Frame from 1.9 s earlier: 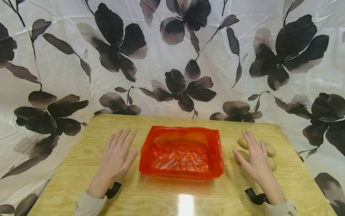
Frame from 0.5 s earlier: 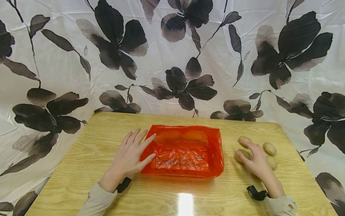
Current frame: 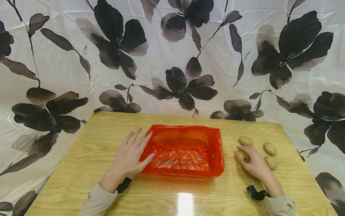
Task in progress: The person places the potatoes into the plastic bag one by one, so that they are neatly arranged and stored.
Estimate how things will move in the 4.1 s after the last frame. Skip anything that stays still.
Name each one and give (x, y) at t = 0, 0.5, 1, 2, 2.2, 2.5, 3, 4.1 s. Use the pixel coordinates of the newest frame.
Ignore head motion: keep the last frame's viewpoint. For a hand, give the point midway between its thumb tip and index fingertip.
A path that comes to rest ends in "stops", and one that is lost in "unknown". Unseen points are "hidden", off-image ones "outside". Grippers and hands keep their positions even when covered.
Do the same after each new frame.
light brown potato: (243, 156) (242, 156) (242, 156) (241, 157) (240, 157) (238, 156) (236, 155) (240, 150)

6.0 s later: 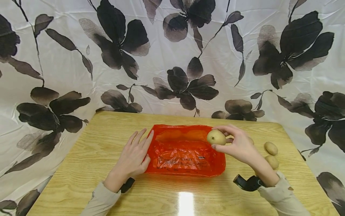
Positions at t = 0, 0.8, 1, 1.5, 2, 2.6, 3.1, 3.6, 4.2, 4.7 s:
light brown potato: (216, 138) (196, 137) (190, 138) (178, 142) (173, 144) (169, 142) stops
right hand: (207, 137) (188, 138) (182, 140) (171, 144) (168, 145) stops

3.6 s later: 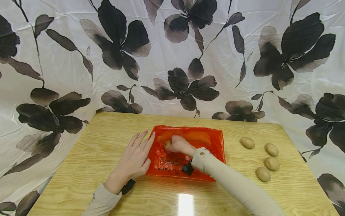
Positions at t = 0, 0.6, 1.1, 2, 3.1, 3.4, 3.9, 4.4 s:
right hand: (165, 147) (165, 147) (166, 146) (170, 145) (218, 130) (237, 122) (248, 121) (245, 128)

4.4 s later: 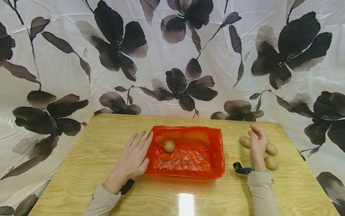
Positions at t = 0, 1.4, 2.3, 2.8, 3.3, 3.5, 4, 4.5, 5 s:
light brown potato: (245, 142) (245, 143) (243, 144) (243, 143) (244, 142) (245, 140) (243, 136) (243, 132) (240, 131)
right hand: (244, 127) (238, 139) (237, 140) (237, 140) (237, 138) (237, 137) (236, 132) (235, 130) (232, 128)

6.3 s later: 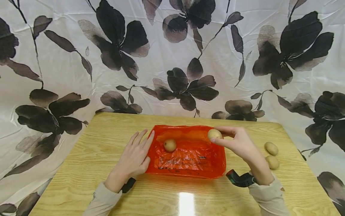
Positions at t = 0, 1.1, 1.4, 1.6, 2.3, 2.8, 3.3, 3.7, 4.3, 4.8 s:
light brown potato: (215, 136) (185, 141) (182, 143) (183, 144) stops
right hand: (207, 133) (182, 143) (178, 144) (178, 146) (177, 147) (178, 145) (178, 145) (179, 145) (180, 142) (182, 143)

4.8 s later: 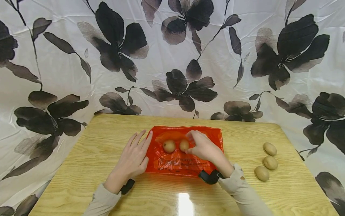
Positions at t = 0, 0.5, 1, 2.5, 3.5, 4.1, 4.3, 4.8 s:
right hand: (181, 143) (194, 142) (215, 133) (264, 134) (262, 144) (261, 145) (258, 145) (257, 146)

